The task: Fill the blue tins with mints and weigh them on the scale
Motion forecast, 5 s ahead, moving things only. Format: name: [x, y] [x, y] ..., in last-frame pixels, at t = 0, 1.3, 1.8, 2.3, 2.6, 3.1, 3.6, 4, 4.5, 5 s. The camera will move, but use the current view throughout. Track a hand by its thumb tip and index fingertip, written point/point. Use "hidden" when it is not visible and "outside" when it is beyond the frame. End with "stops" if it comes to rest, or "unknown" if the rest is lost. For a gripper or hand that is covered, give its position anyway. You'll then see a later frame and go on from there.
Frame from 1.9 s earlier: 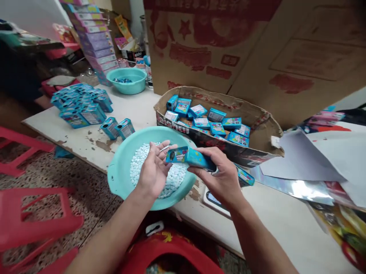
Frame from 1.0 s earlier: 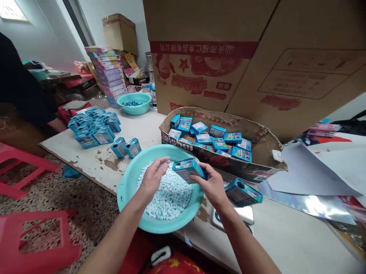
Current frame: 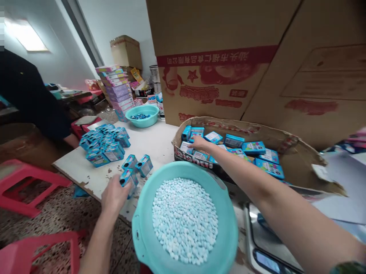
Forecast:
blue mint tin: [129, 181] [135, 178] stops
blue mint tin: hidden [204, 194] [206, 209] [196, 212] [200, 209] [197, 206] [208, 200] [208, 203] [198, 213] [199, 207]
left hand: [130, 179]/[123, 177] [197, 247]/[195, 237] [195, 206]/[185, 202] [184, 186]/[176, 182] [188, 184]/[180, 181] [193, 184]/[190, 184] [198, 237]/[182, 215] [199, 239]/[199, 231] [185, 188]/[179, 190] [188, 182]/[184, 186]
right hand: [185, 143]/[190, 139] [200, 200]/[206, 189] [201, 216]/[204, 203] [189, 222]/[192, 206] [191, 219]/[193, 203] [190, 216]/[193, 200] [205, 207]/[206, 192] [205, 208]/[206, 195] [193, 222]/[196, 205] [193, 218]/[195, 202]

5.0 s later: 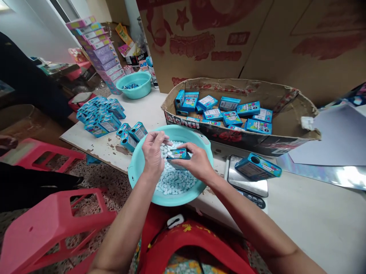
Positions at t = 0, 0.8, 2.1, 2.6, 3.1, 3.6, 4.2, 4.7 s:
blue mint tin: [178, 155] [183, 158] [176, 161] [178, 158] [326, 192] [310, 204] [191, 158] [179, 158]
left hand: [165, 133]/[164, 138] [163, 133]/[164, 137] [159, 132]/[160, 144] [159, 128]/[158, 141] [224, 153]/[223, 145] [204, 155]/[199, 154] [167, 135]/[165, 141] [160, 125]/[159, 137]
right hand: [172, 162]/[176, 152] [180, 165]/[184, 152] [170, 168]/[174, 156] [174, 166]/[180, 152] [337, 200]/[345, 185] [310, 216]/[323, 197] [189, 165]/[194, 152] [176, 164]/[181, 151]

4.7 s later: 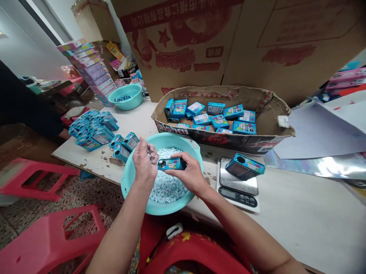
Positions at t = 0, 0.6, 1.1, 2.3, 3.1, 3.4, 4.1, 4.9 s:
blue mint tin: [245, 167] [245, 167] [222, 162] [175, 164] [169, 167] [171, 166] [180, 167] [294, 211]
blue mint tin: [170, 164] [328, 186] [251, 167] stops
left hand: [147, 136]/[148, 147] [237, 163]/[240, 150] [228, 163]/[223, 151] [162, 158]/[159, 163] [155, 140]/[157, 151] [152, 140]/[156, 151] [155, 149]/[157, 152] [261, 123]/[251, 139]
right hand: [166, 171]/[171, 158] [339, 189]/outside [254, 169]/[265, 159] [176, 172]/[179, 161] [173, 173]/[171, 166] [172, 173]/[172, 164] [180, 175]/[185, 161] [297, 211]/[303, 204]

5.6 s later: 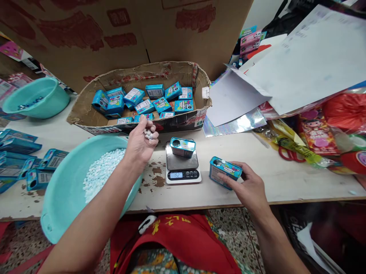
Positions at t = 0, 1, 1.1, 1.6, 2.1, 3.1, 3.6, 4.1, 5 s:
blue mint tin: [225, 172] [213, 166] [202, 157] [179, 144] [179, 144] [179, 144] [179, 144] [156, 142] [141, 150]
blue mint tin: [182, 148] [182, 147] [168, 139] [139, 169] [104, 167] hidden hidden [21, 196] [21, 196]
left hand: [150, 111]/[152, 125] [174, 148]/[171, 147] [161, 140]/[158, 142] [113, 180]/[110, 179] [60, 173]/[79, 177] unknown
right hand: [220, 173]/[227, 165] [206, 168]/[214, 159] [195, 159]/[202, 150] [130, 179]/[133, 160] [86, 181]/[81, 172] [97, 166]/[97, 145] [192, 148]/[194, 139] [149, 152]/[153, 139] [131, 160]/[134, 144]

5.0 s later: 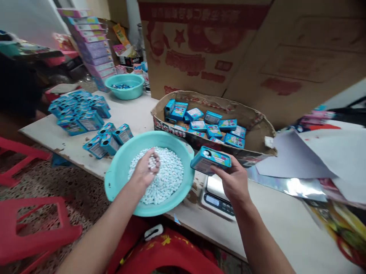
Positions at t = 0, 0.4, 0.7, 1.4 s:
blue mint tin: [210, 161] [235, 182] stops
left hand: [156, 151]/[156, 155] [157, 157]/[159, 160] [159, 159]/[164, 159] [164, 160]/[168, 162]
right hand: [210, 166]/[215, 155] [239, 187]/[245, 176] [277, 195]/[271, 189] [270, 199]/[268, 196]

